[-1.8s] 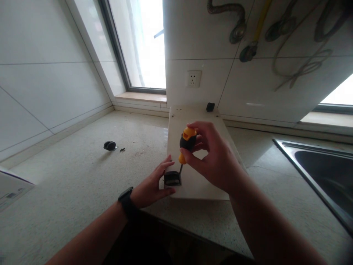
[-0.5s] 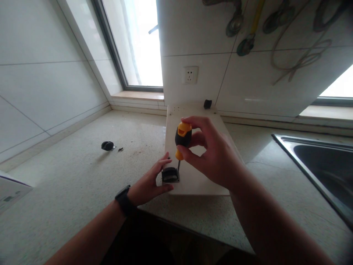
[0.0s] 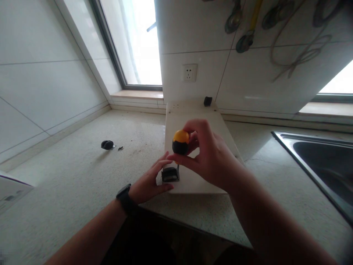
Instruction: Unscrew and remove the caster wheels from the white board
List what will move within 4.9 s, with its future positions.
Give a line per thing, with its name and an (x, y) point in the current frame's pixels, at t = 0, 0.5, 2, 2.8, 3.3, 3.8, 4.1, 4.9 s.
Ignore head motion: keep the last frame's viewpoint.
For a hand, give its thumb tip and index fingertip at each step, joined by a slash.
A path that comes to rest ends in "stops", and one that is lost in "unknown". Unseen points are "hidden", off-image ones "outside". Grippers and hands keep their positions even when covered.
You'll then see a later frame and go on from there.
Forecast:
orange and black screwdriver: (180, 145) (174, 159) (173, 164) (168, 157) (170, 147) (175, 131) (173, 127) (174, 127)
left hand: (172, 188)/(173, 162) (171, 188)/(173, 165) (176, 168)/(176, 170) unknown
right hand: (169, 160)/(181, 136) (173, 172)/(170, 153) (165, 173)/(159, 152) (170, 163)/(147, 138) (171, 149)/(159, 124) (168, 134)/(165, 107) (171, 126)/(165, 102) (172, 126)/(167, 102)

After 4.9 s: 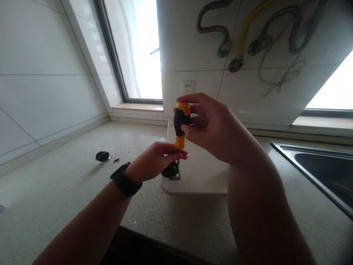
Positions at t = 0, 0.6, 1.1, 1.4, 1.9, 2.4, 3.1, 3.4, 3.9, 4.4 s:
left hand: (184, 156)/(188, 156) (190, 156)/(178, 157) (186, 159)/(183, 160) (188, 157)/(176, 159) (186, 158)/(189, 158) (189, 157)/(176, 163) (182, 155)/(188, 154) (182, 154)/(185, 157) (185, 156)/(177, 159) (185, 155)/(186, 156)
right hand: (179, 129)/(175, 105) (167, 126)/(171, 104) (173, 119)/(174, 103) (178, 122)/(178, 102) (186, 121)/(178, 97) (178, 124)/(173, 99) (175, 123)/(177, 99) (185, 122)/(180, 93) (172, 128)/(176, 103) (177, 123)/(177, 97)

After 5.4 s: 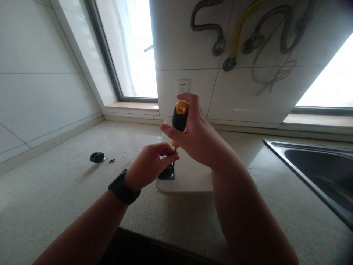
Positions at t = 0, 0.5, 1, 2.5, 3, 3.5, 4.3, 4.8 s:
orange and black screwdriver: (178, 129) (186, 120) (211, 104) (251, 168) (263, 192) (263, 194) (263, 202) (271, 201)
white board with caster wheels: (195, 149) (195, 149) (195, 149) (195, 149) (195, 149) (195, 149) (196, 151) (200, 159)
small dark screw: hidden (174, 163) (174, 148) (105, 162) (101, 170) (106, 167) stops
left hand: (179, 156)/(176, 159) (177, 148)/(176, 151) (173, 149)/(178, 148) (108, 160)/(109, 157) (102, 168)/(104, 166) (104, 169)/(108, 165) (156, 175)/(162, 157) (166, 196)/(173, 174)
right hand: (168, 127)/(174, 100) (182, 117)/(187, 84) (208, 94)/(227, 72) (259, 166)/(297, 156) (277, 188)/(302, 188) (274, 191)/(297, 188) (285, 195)/(295, 187) (301, 198)/(299, 191)

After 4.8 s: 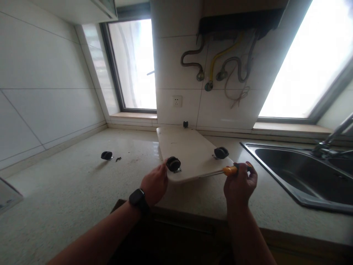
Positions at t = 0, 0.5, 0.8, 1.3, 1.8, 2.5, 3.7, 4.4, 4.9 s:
orange and black screwdriver: (232, 171) (244, 178) (253, 180) (218, 146) (198, 143) (196, 144) (193, 143) (195, 141) (197, 145)
left hand: (166, 175)/(170, 160) (178, 189)/(186, 173) (181, 197)/(193, 180) (178, 190)/(187, 185) (173, 190)/(182, 179) (171, 189)/(180, 179) (171, 191)/(182, 176) stops
right hand: (243, 163)/(247, 163) (260, 169)/(257, 169) (271, 170)/(267, 170) (213, 144)/(233, 124) (190, 143)/(196, 119) (184, 135)/(194, 125) (189, 139)/(187, 130) (186, 135)/(189, 126) (184, 131)/(200, 133)

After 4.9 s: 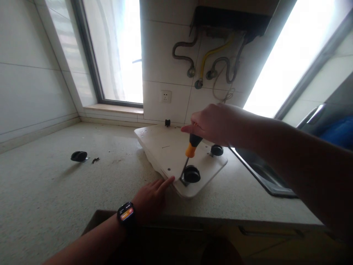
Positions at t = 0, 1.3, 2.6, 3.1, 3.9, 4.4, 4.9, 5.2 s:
orange and black screwdriver: (192, 146) (191, 144) (189, 142) (188, 143) (192, 144) (188, 143) (178, 142) (182, 141)
right hand: (180, 130)/(195, 133) (191, 141)/(186, 134) (185, 135)/(181, 130) (183, 141)/(175, 130) (181, 133)/(189, 129) (175, 135)/(181, 124) (179, 142)/(167, 121) (184, 142)/(171, 114)

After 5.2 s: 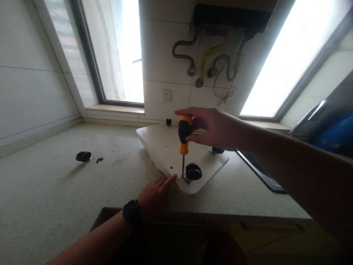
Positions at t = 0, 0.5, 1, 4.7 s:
orange and black screwdriver: (184, 140) (187, 140) (186, 142) (237, 194)
small dark screw: (183, 177) (183, 177) (183, 177) (111, 152)
left hand: (165, 193)/(176, 175) (165, 194)/(175, 175) (166, 193)/(176, 175) (110, 152)/(112, 154)
right hand: (186, 141)/(173, 114) (188, 140)/(178, 113) (182, 141)/(177, 124) (237, 178)/(236, 175)

